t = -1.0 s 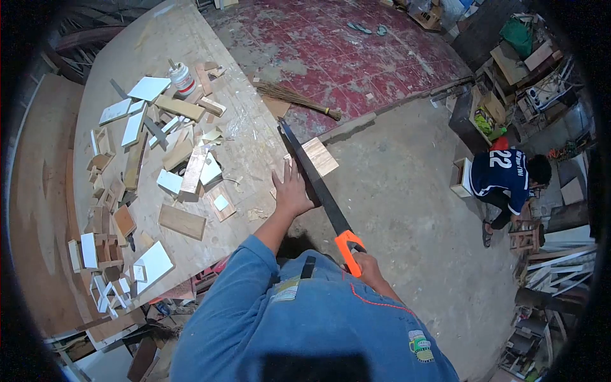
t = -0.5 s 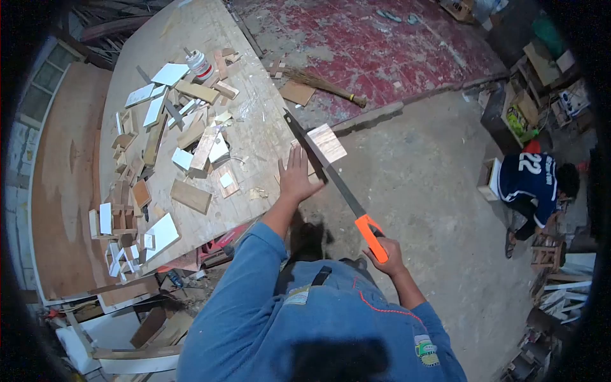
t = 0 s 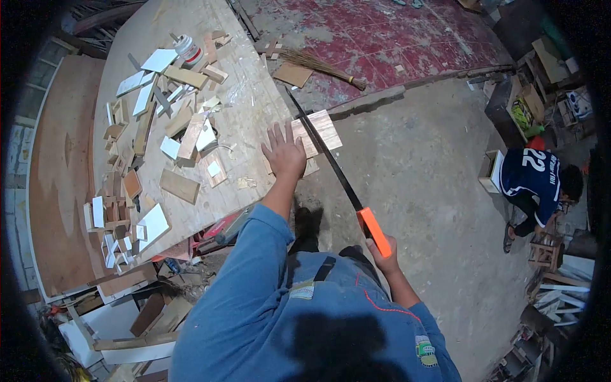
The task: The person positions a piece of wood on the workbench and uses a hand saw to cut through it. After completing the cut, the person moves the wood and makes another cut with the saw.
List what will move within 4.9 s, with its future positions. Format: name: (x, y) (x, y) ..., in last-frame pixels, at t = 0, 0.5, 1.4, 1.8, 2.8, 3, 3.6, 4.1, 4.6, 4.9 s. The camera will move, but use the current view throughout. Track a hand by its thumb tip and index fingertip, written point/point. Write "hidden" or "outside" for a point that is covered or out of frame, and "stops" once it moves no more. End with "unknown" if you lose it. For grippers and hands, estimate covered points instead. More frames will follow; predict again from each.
hand saw with orange handle: (346, 184) (330, 186) (327, 182) (338, 187) (334, 188) (333, 194) (330, 193) (331, 188) (334, 193) (336, 191)
left hand: (299, 140)/(286, 124) (298, 141)/(290, 123) (304, 171)/(294, 141) (307, 171)/(296, 138) (311, 178)/(296, 141) (312, 173)/(293, 142) unknown
right hand: (368, 239)/(372, 244) (344, 259)/(351, 258) (349, 251)/(356, 249) (357, 248)/(365, 249) (352, 253)/(358, 252) (348, 258)/(353, 256) (341, 256)/(343, 253) (349, 253)/(355, 254) stops

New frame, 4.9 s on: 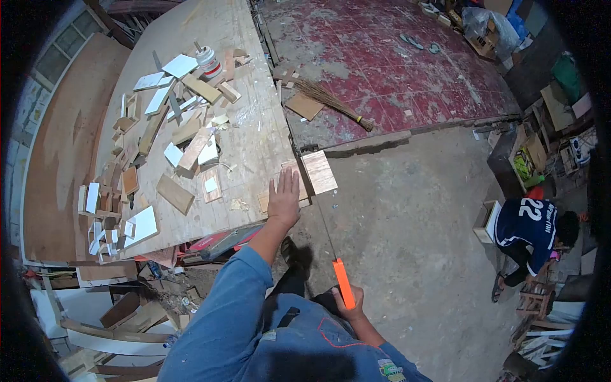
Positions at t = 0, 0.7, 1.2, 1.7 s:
right hand: (333, 289)/(339, 294) (326, 285)/(330, 284) (323, 285)/(331, 285) (335, 299)/(340, 297)

